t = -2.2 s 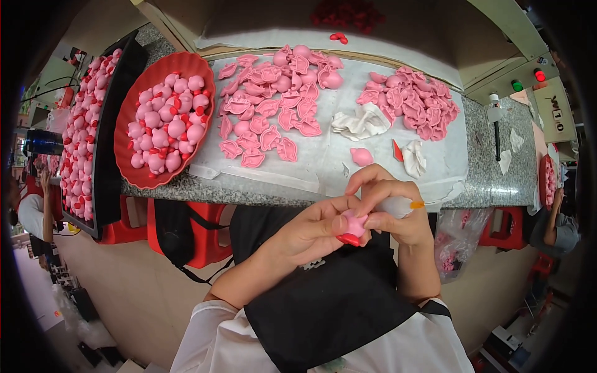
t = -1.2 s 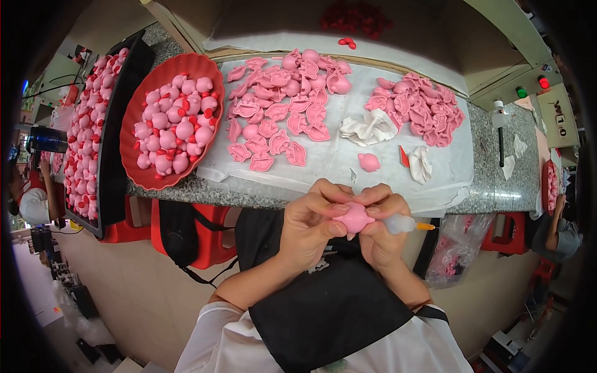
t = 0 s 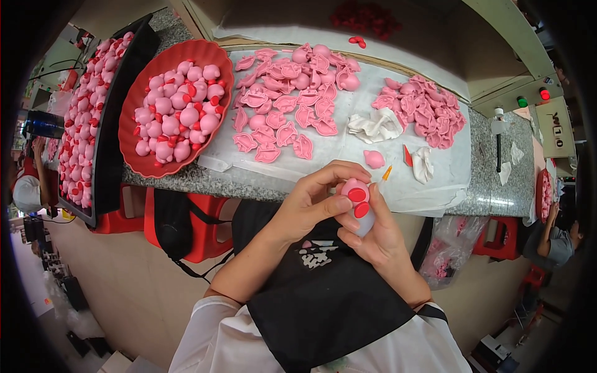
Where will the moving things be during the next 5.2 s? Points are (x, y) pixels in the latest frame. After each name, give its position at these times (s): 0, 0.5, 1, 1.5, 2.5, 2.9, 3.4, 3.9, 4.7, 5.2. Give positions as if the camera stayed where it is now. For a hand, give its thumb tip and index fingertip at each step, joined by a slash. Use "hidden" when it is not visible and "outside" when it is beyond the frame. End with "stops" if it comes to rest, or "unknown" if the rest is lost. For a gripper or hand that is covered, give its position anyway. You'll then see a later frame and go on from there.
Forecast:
pink round toy with red feet: (355, 197) (362, 198) (352, 205) (340, 204) (335, 205) (259, 170) (169, 160) stops
glue bottle with orange nozzle: (368, 216) (393, 203) (384, 224) (391, 224) (379, 197) (413, 189) (477, 120) (395, 180) (371, 41) (393, 177)
pink toy half shell: (374, 159) (374, 159) (374, 159) (374, 159) (374, 159) (374, 159) (374, 159) (377, 158) (335, 134) (344, 153)
red toy feet piece: (357, 41) (357, 41) (357, 41) (357, 41) (357, 41) (357, 41) (357, 41) (357, 41) (361, 42) (362, 151)
left hand: (350, 203)/(363, 180) (348, 211)/(355, 171) (341, 213)/(344, 199) (317, 202)/(330, 190) (319, 182)/(354, 189) (271, 173)/(270, 155) (329, 133)/(344, 107) (360, 144)/(371, 125) (327, 137)/(328, 116) (345, 168)/(336, 136)
right hand: (377, 181)/(339, 188) (366, 212)/(360, 180) (342, 220)/(360, 192) (341, 220)/(359, 207) (345, 212)/(344, 179) (385, 191)/(386, 163) (466, 113)/(464, 101) (381, 177)/(386, 153) (364, 46)/(372, 38) (355, 170)/(372, 162)

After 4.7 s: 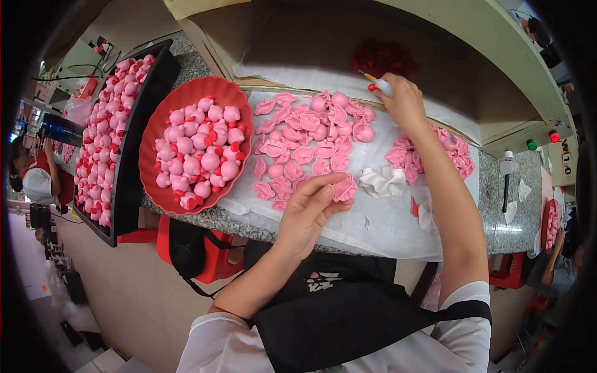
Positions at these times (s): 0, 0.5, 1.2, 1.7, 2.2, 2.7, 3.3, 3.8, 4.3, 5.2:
glue bottle with orange nozzle: (383, 87) (393, 232) (392, 251) (393, 253) (387, 251) (397, 249) (395, 243) (401, 235) (421, 248) (399, 295)
pink toy half shell: (343, 189) (350, 209) (361, 241) (361, 235) (361, 232) (372, 238) (372, 228) (374, 238) (361, 236) (364, 250)
red toy feet piece: (373, 88) (366, 208) (371, 241) (374, 237) (372, 235) (380, 240) (379, 233) (378, 244) (361, 249) (356, 262)
left hand: (335, 194)/(338, 171) (350, 223)/(344, 192) (353, 248)/(357, 234) (356, 243)/(361, 226) (358, 233)/(361, 227) (369, 239)/(374, 231) (368, 230)/(372, 225) (367, 259)/(375, 228) (338, 237)/(365, 221) (343, 247)/(373, 237)
right hand: (376, 92)/(384, 83) (359, 223)/(375, 218) (362, 249)/(368, 232) (364, 246)/(374, 228) (363, 242)/(368, 229) (369, 247)/(374, 233) (369, 237)/(375, 228) (383, 240)/(381, 234) (414, 258)/(423, 225) (365, 316)/(413, 292)

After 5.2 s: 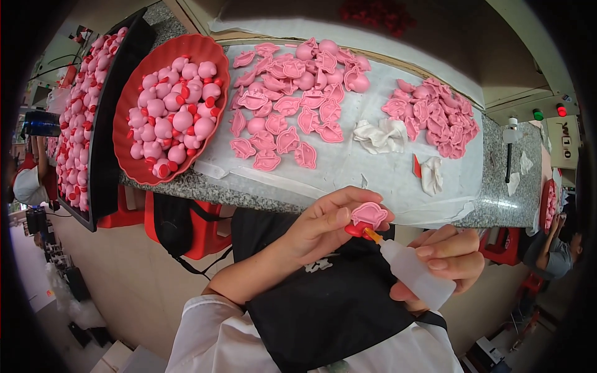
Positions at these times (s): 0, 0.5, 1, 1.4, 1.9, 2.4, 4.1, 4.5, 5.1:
right hand: (372, 297)/(432, 269) (367, 301)/(429, 268) (370, 305)/(431, 270) (369, 300)/(429, 269) (375, 294)/(434, 271) (372, 288)/(427, 272) (382, 287)/(437, 269) (378, 287)/(432, 269) (384, 283)/(440, 263)

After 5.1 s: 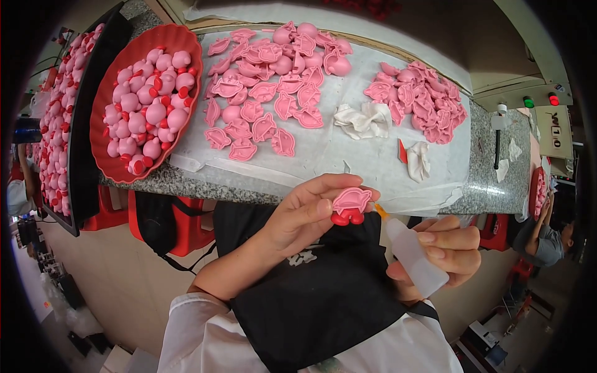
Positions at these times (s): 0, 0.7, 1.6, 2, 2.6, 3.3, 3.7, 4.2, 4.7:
glue bottle with orange nozzle: (413, 256) (407, 262) (409, 255) (408, 257) (422, 258) (402, 266) (398, 265) (398, 264) (395, 258)
right hand: (372, 276)/(432, 255) (365, 280)/(422, 260) (364, 281)/(423, 252) (364, 284)/(425, 253) (373, 280)/(442, 254) (359, 293)/(421, 262) (358, 297)/(422, 260) (355, 296)/(420, 258) (355, 291)/(417, 254)

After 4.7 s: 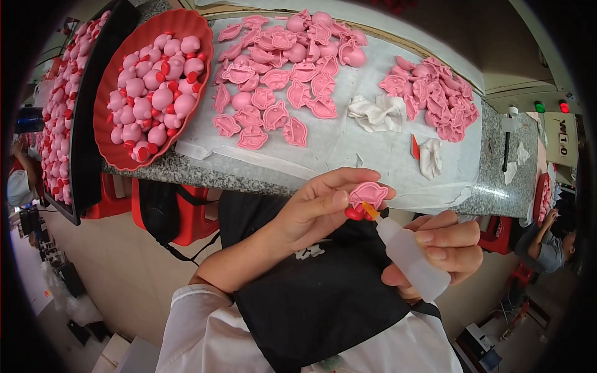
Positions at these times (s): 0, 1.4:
glue bottle with orange nozzle: (410, 256) (365, 228)
pink toy half shell: (368, 195) (372, 127)
red toy feet piece: (359, 213) (370, 145)
left hand: (343, 195)/(375, 172) (338, 124)/(370, 109)
right hand: (367, 289)/(434, 254) (346, 205)/(354, 198)

